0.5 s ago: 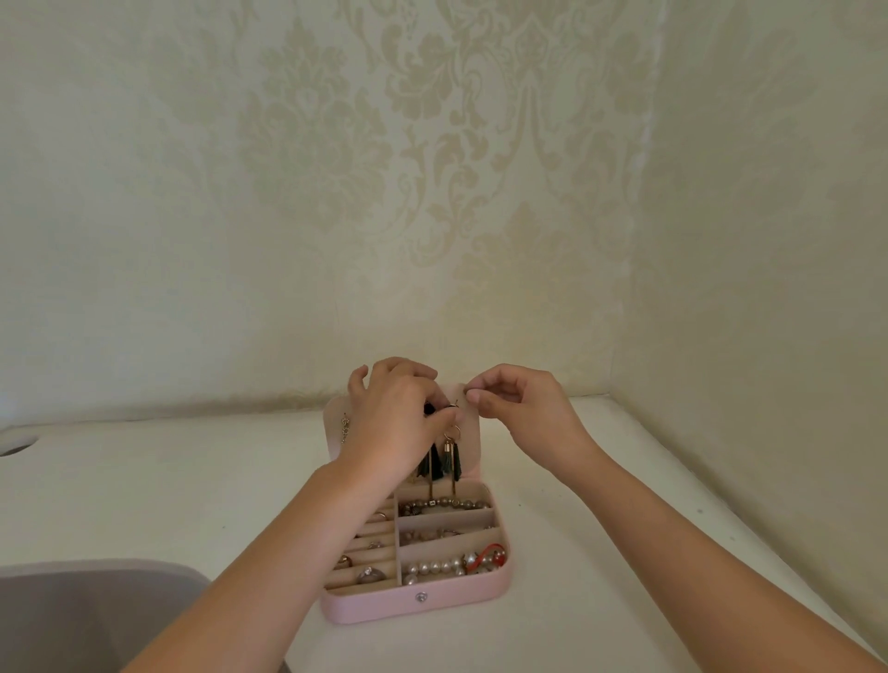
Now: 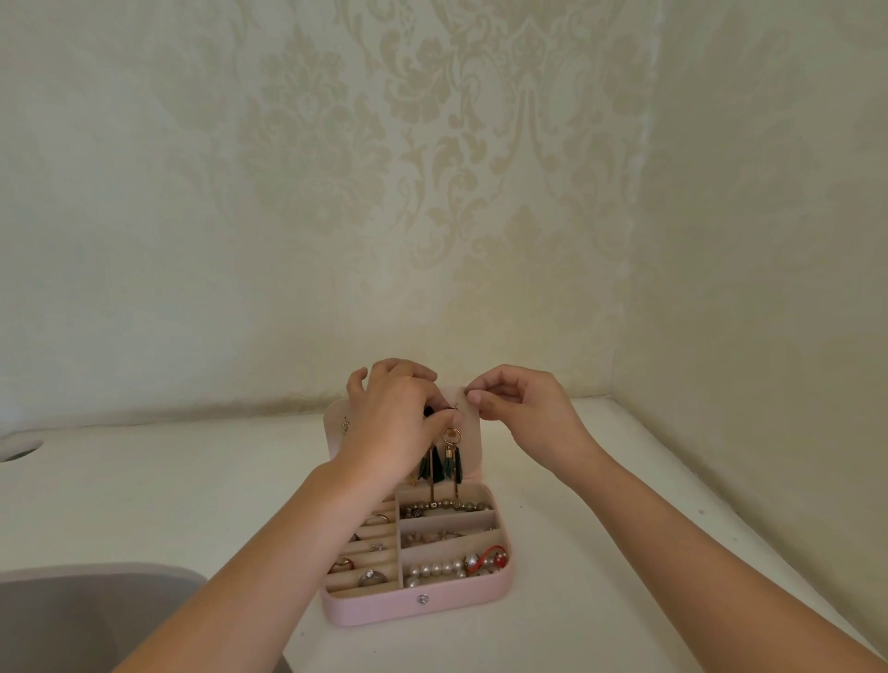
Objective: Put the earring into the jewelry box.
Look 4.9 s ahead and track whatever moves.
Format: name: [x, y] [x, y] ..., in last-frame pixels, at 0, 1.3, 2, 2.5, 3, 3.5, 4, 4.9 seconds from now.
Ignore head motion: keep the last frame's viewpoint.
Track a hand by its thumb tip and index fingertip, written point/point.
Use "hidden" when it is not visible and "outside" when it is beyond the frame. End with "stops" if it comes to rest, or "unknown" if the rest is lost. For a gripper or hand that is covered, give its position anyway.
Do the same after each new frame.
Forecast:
pink jewelry box: [413, 527] [400, 524] [399, 526] [399, 527] [401, 521] [407, 515] [407, 515] [396, 502]
green tassel earring: [452, 458] [452, 491] [451, 494] [452, 495] [454, 494] [459, 476] [467, 468] [467, 468]
left hand: [461, 405]/[449, 409] [460, 452]/[454, 427] [459, 457]/[455, 431] [462, 459]/[456, 432] [463, 462]/[455, 429] [480, 433]/[476, 407] [470, 422]/[466, 400] [407, 386]/[408, 378]
right hand: [468, 394]/[466, 395] [469, 437]/[455, 436] [460, 432]/[443, 443] [454, 439]/[445, 449] [451, 440]/[444, 448] [528, 408]/[540, 418] [508, 457]/[523, 470] [452, 364]/[444, 384]

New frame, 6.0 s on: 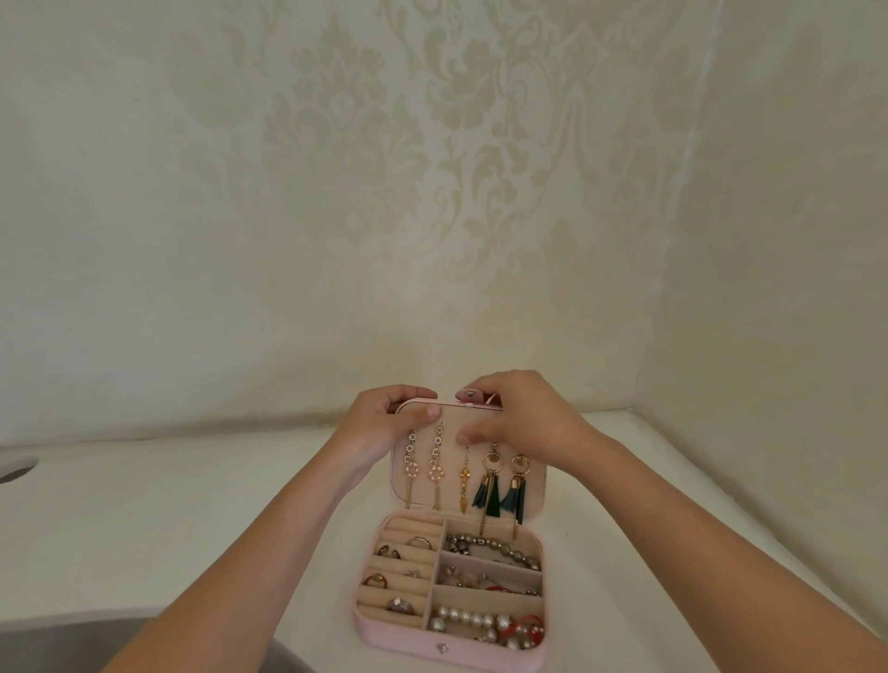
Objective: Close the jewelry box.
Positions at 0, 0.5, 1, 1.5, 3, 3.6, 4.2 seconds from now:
pink jewelry box: [458, 541] [457, 547] [452, 596] [452, 602] [451, 588] [471, 510] [452, 430]
left hand: [440, 408]/[438, 396] [425, 430]/[426, 405] [411, 557]/[424, 505] [412, 630]/[427, 567] [403, 644]/[416, 570] [444, 549]/[432, 476] [430, 460]/[420, 410]
right hand: [453, 439]/[453, 395] [447, 450]/[441, 401] [449, 553]/[437, 505] [459, 631]/[441, 568] [444, 654]/[409, 539] [497, 553]/[519, 462] [522, 493]/[531, 462]

